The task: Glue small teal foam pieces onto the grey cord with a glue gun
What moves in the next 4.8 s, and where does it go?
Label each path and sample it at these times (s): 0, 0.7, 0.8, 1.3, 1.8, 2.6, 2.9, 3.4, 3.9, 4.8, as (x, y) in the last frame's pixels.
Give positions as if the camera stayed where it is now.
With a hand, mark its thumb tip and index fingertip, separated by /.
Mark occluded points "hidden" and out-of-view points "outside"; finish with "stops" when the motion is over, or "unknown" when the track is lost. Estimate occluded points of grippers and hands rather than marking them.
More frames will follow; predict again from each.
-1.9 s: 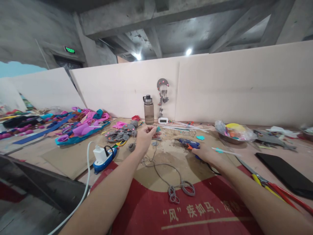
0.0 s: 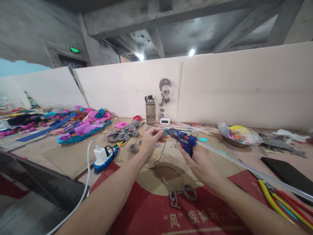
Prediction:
right hand: (182, 147)/(179, 144) (181, 148)/(179, 145) (181, 148)/(179, 145) (181, 148)/(178, 144) (181, 148)/(179, 142) (182, 147)/(181, 143) (182, 147)/(181, 143) (181, 148)/(179, 143) (183, 147)/(181, 146) (187, 147)/(189, 150)

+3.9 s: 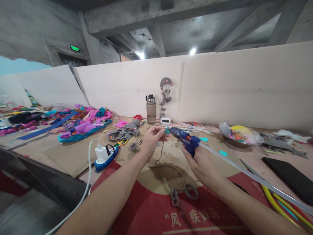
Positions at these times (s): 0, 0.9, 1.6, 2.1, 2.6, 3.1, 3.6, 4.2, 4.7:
blue hot glue gun: (189, 140) (192, 142) (208, 149) stops
grey cord: (176, 171) (176, 171) (179, 176) (181, 177) (181, 178) stops
small teal foam piece: (167, 132) (168, 132) (177, 137) (178, 137) (178, 138) (179, 138) (177, 141) (178, 142) (179, 144)
left hand: (165, 129)/(163, 131) (165, 131)/(164, 132) (173, 137)/(173, 137) (176, 137)/(173, 138) (179, 139)/(178, 138) (179, 138)/(177, 140) (177, 138)/(176, 140) (177, 142)/(177, 142) (178, 143)/(178, 144)
right hand: (184, 147)/(182, 145) (188, 146)/(190, 149) (175, 143)/(182, 140) (179, 141)/(182, 141) (182, 139)/(180, 140) (181, 141)/(180, 143) stops

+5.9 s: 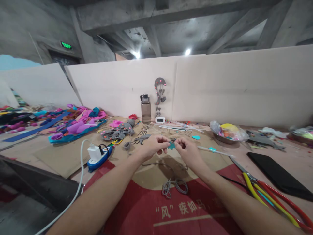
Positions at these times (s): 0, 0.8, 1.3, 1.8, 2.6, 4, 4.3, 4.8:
small teal foam piece: (172, 146) (172, 147) (174, 142) (187, 133) (176, 142) (172, 148) stops
left hand: (172, 145)/(171, 145) (173, 145)/(171, 148) (169, 142)/(165, 146) (162, 135)/(160, 142) (161, 138)/(158, 143) (171, 149)/(171, 149) (170, 149)/(171, 148) (173, 151)/(172, 148)
right hand: (176, 143)/(176, 147) (175, 145)/(175, 147) (179, 140)/(179, 143) (191, 133)/(191, 137) (180, 140)/(182, 145) (174, 147)/(175, 150) stops

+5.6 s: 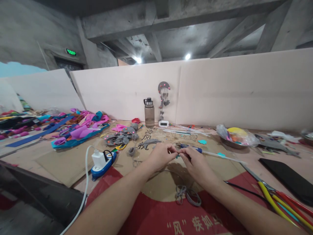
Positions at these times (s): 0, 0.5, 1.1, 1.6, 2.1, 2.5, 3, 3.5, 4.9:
blue hot glue gun: (186, 146) (186, 146) (186, 146) (186, 146) (192, 151) (194, 137) (196, 134) (188, 141) (186, 142)
grey cord: (182, 183) (182, 182) (180, 181) (161, 171) (176, 177) stops
small teal foam piece: (178, 155) (177, 153) (172, 145) (144, 124) (157, 130) (160, 132) (163, 134) (165, 137) (166, 139)
left hand: (177, 154)/(178, 155) (176, 152)/(177, 153) (171, 142)/(170, 144) (142, 123)/(140, 126) (156, 128)/(153, 129) (159, 130)/(158, 132) (162, 132)/(160, 135) (164, 134)/(163, 136) (165, 135)/(164, 138)
right hand: (181, 154)/(179, 156) (182, 153)/(182, 156) (180, 154)/(180, 160) (172, 169)/(171, 177) (193, 158)/(194, 156) (194, 145)/(195, 146) (191, 142)/(191, 140) (184, 149)/(184, 147) (184, 151)/(182, 146)

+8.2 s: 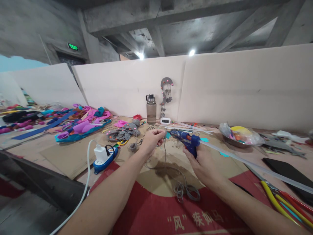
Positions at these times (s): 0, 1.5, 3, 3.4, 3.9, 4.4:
blue hot glue gun: (189, 140) (189, 140) (192, 138) (193, 139) (190, 148) hidden
grey cord: (175, 172) (175, 173) (175, 172) (174, 172) (174, 175) (180, 178)
small teal foam piece: (168, 136) (168, 135) (165, 133) (163, 132) (169, 135) (179, 143)
left hand: (168, 132)/(166, 135) (168, 132)/(166, 135) (165, 130)/(163, 133) (163, 130)/(161, 132) (169, 136)/(169, 137) (177, 142)/(178, 143)
right hand: (185, 148)/(184, 144) (186, 149)/(184, 143) (187, 147)/(188, 146) (189, 145)/(191, 146) (190, 143)/(192, 146) (182, 144)/(184, 145)

